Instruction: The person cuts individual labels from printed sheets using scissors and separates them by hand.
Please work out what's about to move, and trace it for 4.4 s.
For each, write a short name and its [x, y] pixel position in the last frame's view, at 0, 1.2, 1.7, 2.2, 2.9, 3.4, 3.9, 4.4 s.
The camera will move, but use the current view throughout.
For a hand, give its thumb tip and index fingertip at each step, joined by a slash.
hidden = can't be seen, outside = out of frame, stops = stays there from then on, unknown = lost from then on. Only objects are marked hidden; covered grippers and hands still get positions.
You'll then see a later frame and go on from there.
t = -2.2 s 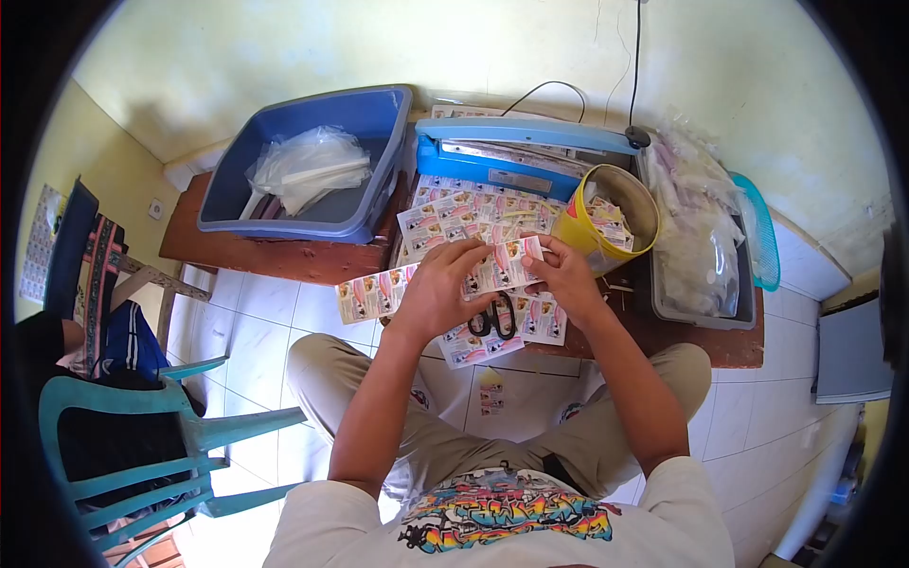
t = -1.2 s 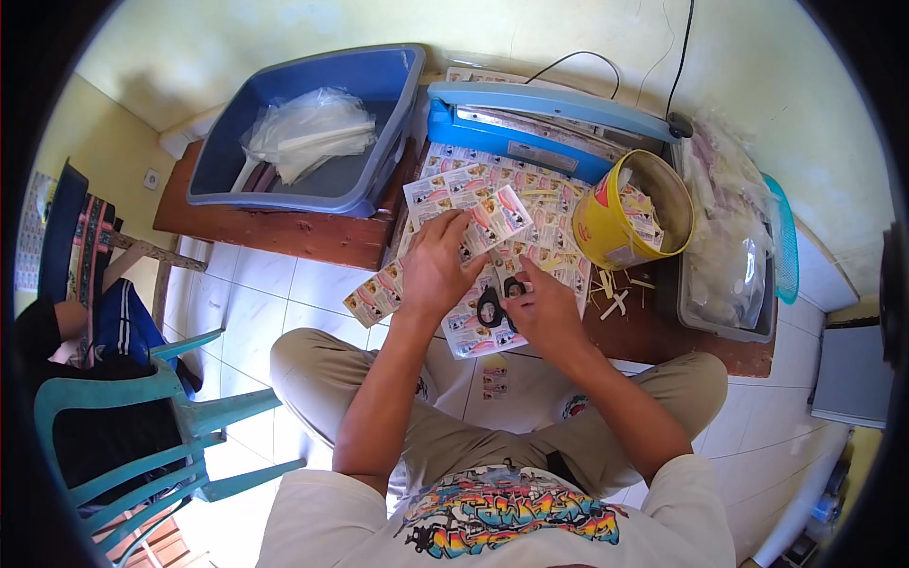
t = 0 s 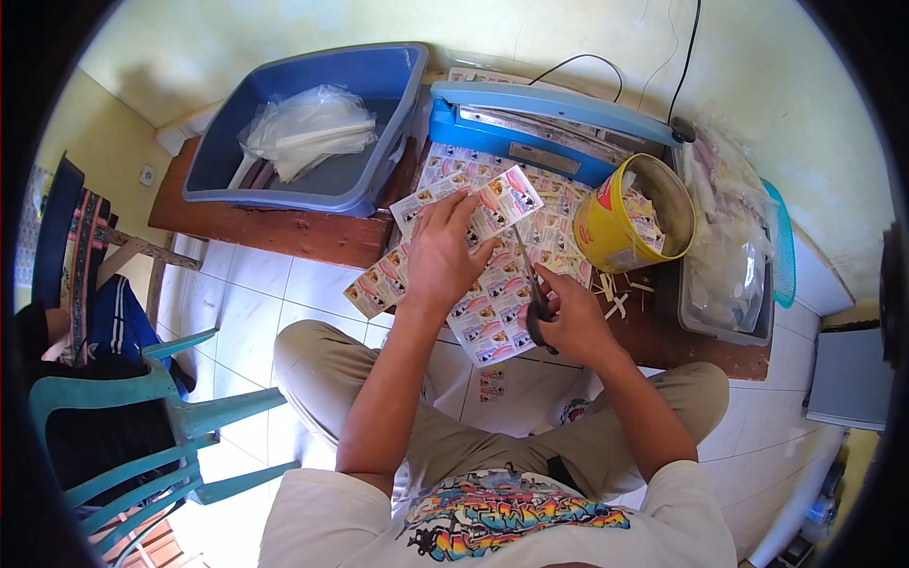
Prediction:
black-handled scissors: [535, 288] [555, 304] stops
long strip of printed labels: [442, 244] [459, 253] stops
left hand: [487, 241]/[475, 193] [509, 261]/[516, 220] [509, 267]/[521, 228] [512, 268]/[523, 230] [510, 268]/[520, 229] [512, 267]/[516, 223] stops

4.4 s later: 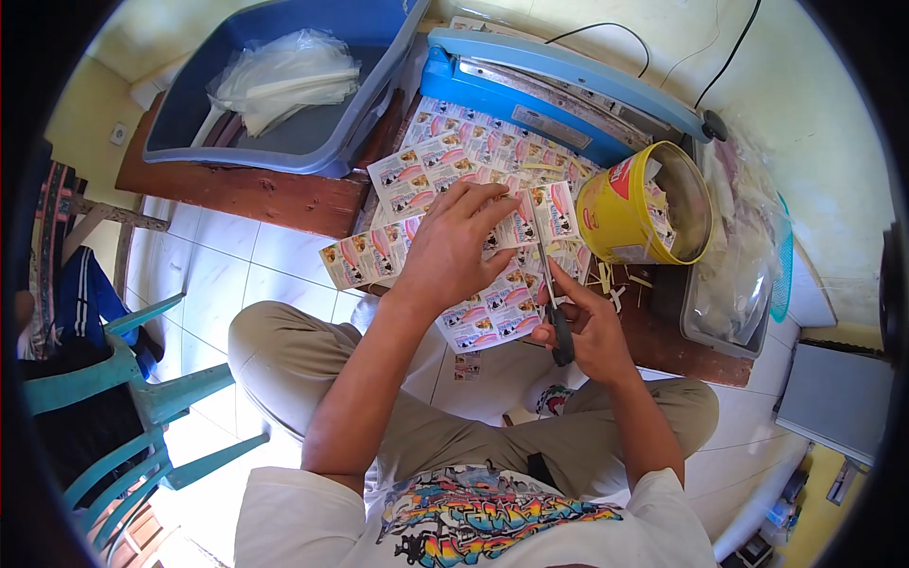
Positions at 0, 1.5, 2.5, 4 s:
black-handled scissors: [551, 295] [551, 296] [546, 283] [531, 290]
long strip of printed labels: [445, 237] [445, 238] [419, 242] [417, 257]
left hand: [506, 253]/[518, 200] [505, 252]/[515, 201] [498, 241]/[498, 196] [502, 248]/[506, 212]
right hand: [530, 337]/[546, 262] [529, 337]/[547, 263] [529, 323]/[548, 253] [536, 316]/[540, 268]

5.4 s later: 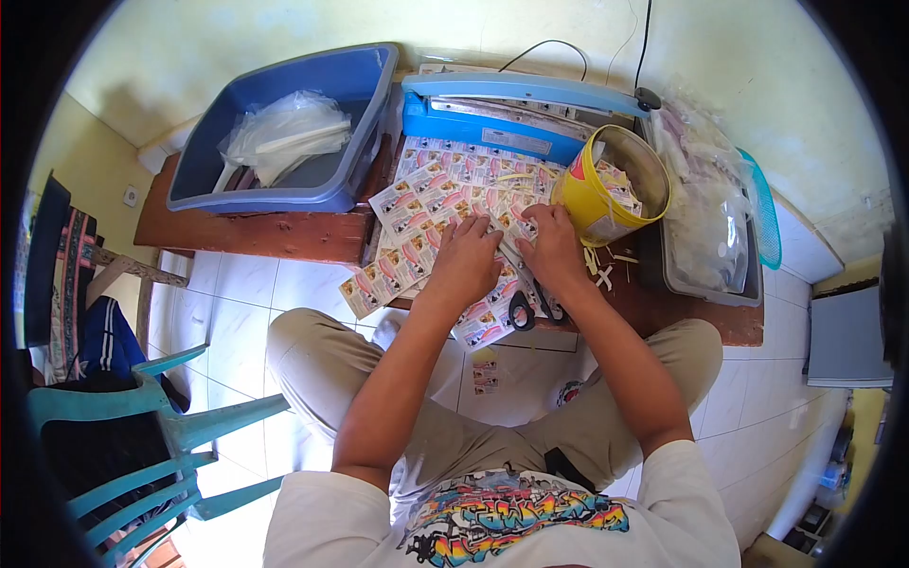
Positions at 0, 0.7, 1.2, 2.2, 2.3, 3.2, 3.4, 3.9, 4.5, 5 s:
black-handled scissors: [528, 288] [528, 288] [528, 288] [528, 281] [527, 282] [542, 258] [543, 258] [537, 270] stops
small cut label stack: [520, 231] [516, 212] [505, 217] [494, 222] [491, 220] [488, 204] [487, 199] [492, 191] [497, 194] [498, 196]
left hand: [496, 264]/[497, 234] [500, 237]/[500, 222] [490, 233]/[487, 226] [499, 232]/[497, 223] [496, 231]/[492, 222] [496, 212]/[490, 205] [492, 207]/[488, 200] [507, 206]/[493, 191] [511, 210]/[499, 197] [513, 211]/[502, 198]
right hand: [523, 238]/[529, 215] [523, 218]/[525, 208] [521, 233]/[521, 213] [530, 295]/[534, 254] [530, 307]/[531, 261] [543, 298]/[548, 238] [533, 298]/[549, 235] [521, 307]/[531, 235] stops

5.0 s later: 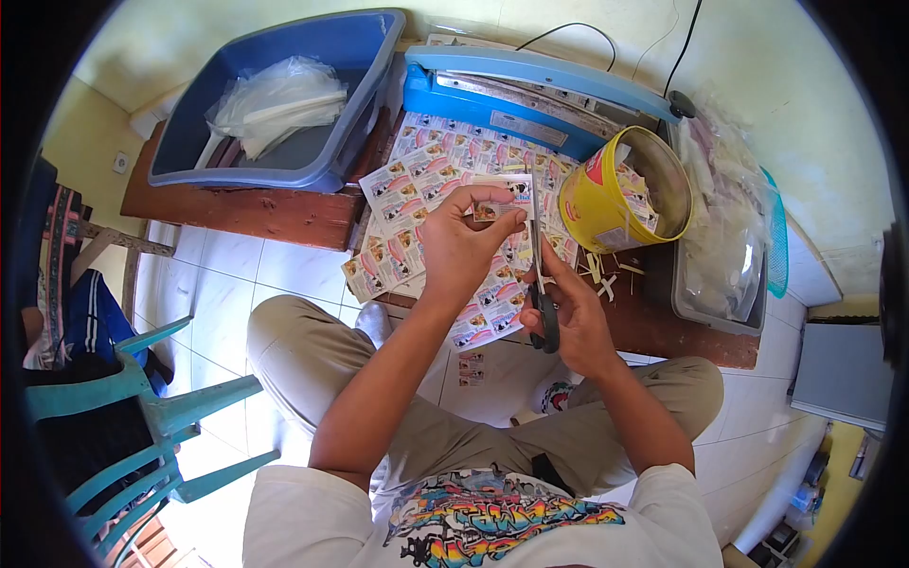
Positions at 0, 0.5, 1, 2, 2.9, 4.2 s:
black-handled scissors: [540, 278] [539, 276] [540, 274] [543, 271] [543, 270] [544, 257]
right hand: [515, 321]/[539, 237] [514, 318]/[540, 238] [515, 316]/[539, 236] [517, 312]/[542, 236] [516, 311]/[545, 232] [549, 305]/[545, 249]

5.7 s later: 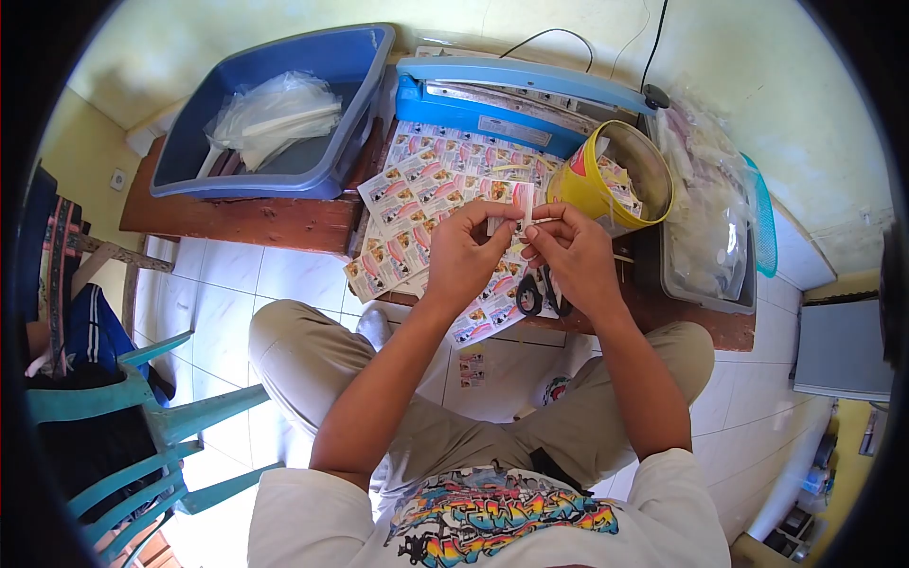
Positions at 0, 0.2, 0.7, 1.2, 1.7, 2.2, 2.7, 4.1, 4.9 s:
black-handled scissors: [538, 281] [538, 281] [535, 270] [530, 268] [536, 255] [537, 270] stops
small cut label stack: [514, 203] [514, 205] [503, 201] [509, 198] [497, 192] stops
left hand: [510, 224]/[512, 214] [512, 227]/[513, 218] [510, 222]/[511, 212] [519, 223]/[517, 209] [510, 217]/[506, 203] [509, 206]/[504, 195] [511, 208]/[507, 196] [507, 214]/[500, 200] [511, 216]/[502, 202]
right hand: [528, 230]/[530, 220] [530, 232]/[532, 220] [533, 277]/[542, 243] [536, 287]/[538, 243] [523, 294]/[541, 232] [518, 313]/[531, 236] stops

